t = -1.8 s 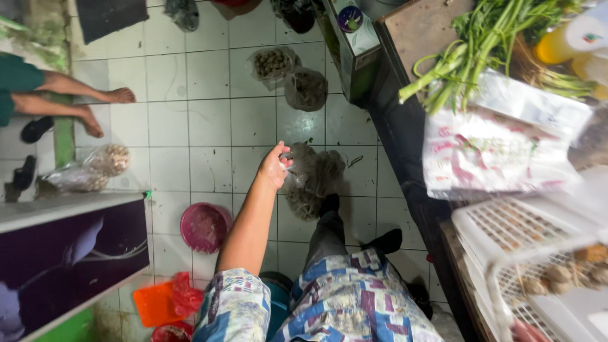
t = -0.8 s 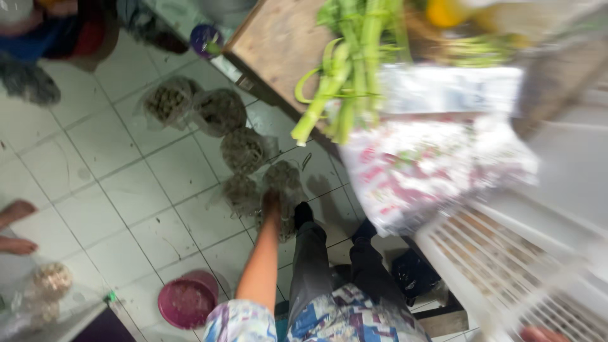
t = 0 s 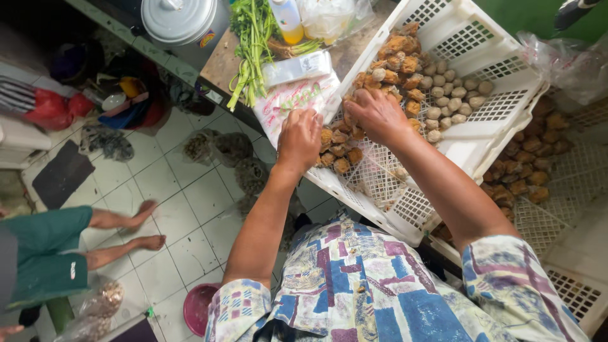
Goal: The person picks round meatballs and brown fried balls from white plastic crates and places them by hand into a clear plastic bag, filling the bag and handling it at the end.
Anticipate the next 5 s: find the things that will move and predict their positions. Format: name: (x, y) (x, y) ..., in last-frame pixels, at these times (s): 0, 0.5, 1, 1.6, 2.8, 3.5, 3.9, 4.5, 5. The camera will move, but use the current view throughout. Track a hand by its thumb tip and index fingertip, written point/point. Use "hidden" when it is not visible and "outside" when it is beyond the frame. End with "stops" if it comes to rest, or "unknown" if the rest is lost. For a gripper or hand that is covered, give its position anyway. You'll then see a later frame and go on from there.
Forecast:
white plastic crate with meatballs and fried balls: (432, 123) (426, 119) (424, 119) (422, 121) (412, 122) (408, 128) (407, 134) (400, 137) (396, 137)
brown fried ball: hidden hidden hidden hidden (513, 178) (473, 192) (510, 166) hidden hidden
left hand: (321, 116)/(316, 112) (321, 115)/(316, 125) (331, 126)/(319, 111) (325, 134)/(326, 117) (303, 116)/(297, 117) (307, 119)/(299, 123) (310, 119)/(301, 125) (306, 122)/(298, 128) (305, 121)/(297, 127)
right hand: (366, 114)/(348, 105) (377, 136)/(379, 113) (334, 142)/(335, 126) (458, 238)/(470, 236) (505, 188)/(520, 173) (470, 203)/(474, 186) (498, 171)/(512, 156) (468, 228)/(479, 208) (494, 233)/(506, 215)

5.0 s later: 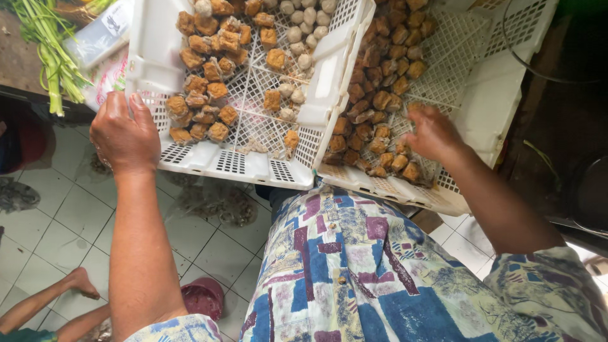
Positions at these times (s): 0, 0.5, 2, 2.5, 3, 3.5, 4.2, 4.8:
white plastic crate with meatballs and fried balls: (245, 81) (264, 59) (252, 49) stops
clear plastic bag with red print: hidden hidden hidden hidden (124, 85) (82, 106) (104, 126) (159, 94)
crumpled clear plastic bag: hidden hidden hidden hidden hidden hidden (169, 115) (264, 6)
left hand: (134, 100)/(132, 110) (143, 92)/(141, 100) (168, 98)/(158, 94) (175, 93)/(174, 85) (119, 75)/(117, 76) (65, 65)/(83, 80) (59, 147)/(68, 145) (155, 111)/(149, 105)
right hand: (397, 141)/(404, 118) (397, 146)/(403, 113) (429, 163)/(435, 162) (430, 165)/(434, 163) (427, 167)/(430, 163) (395, 149)/(404, 147) (206, 91)/(194, 78) (351, 10)/(352, 5)

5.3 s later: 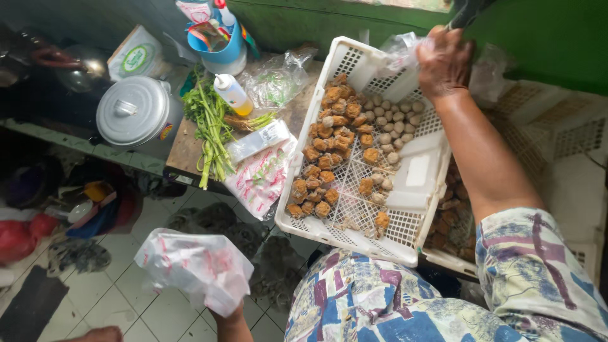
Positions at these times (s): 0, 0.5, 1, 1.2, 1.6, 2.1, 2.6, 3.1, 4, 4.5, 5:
clear plastic bag with red print: (195, 266) (302, 255) (408, 192) (425, 227) (413, 208) (358, 214) (362, 203) (400, 157) (350, 200) (340, 213) (362, 208)
crumpled clear plastic bag: (404, 52) (426, 64) (451, 68) stops
left hand: (231, 269)/(208, 258) (328, 271)/(321, 252) (407, 234)/(409, 226) (403, 215)/(410, 210) (384, 206)/(388, 200) (352, 178)/(350, 161) (396, 243)/(386, 228) (340, 230)/(341, 223) (347, 226)/(359, 229) (330, 197)/(318, 187) (330, 206)/(329, 200)
right hand: (425, 62)/(427, 56) (429, 79)/(442, 67) (459, 178)/(453, 148) (445, 209)/(443, 196) (437, 224)/(434, 205) (391, 233)/(384, 230) (382, 239)/(389, 239) (440, 163)/(436, 167) (402, 209)/(420, 194) (372, 234)/(387, 233) (352, 142)/(347, 131)

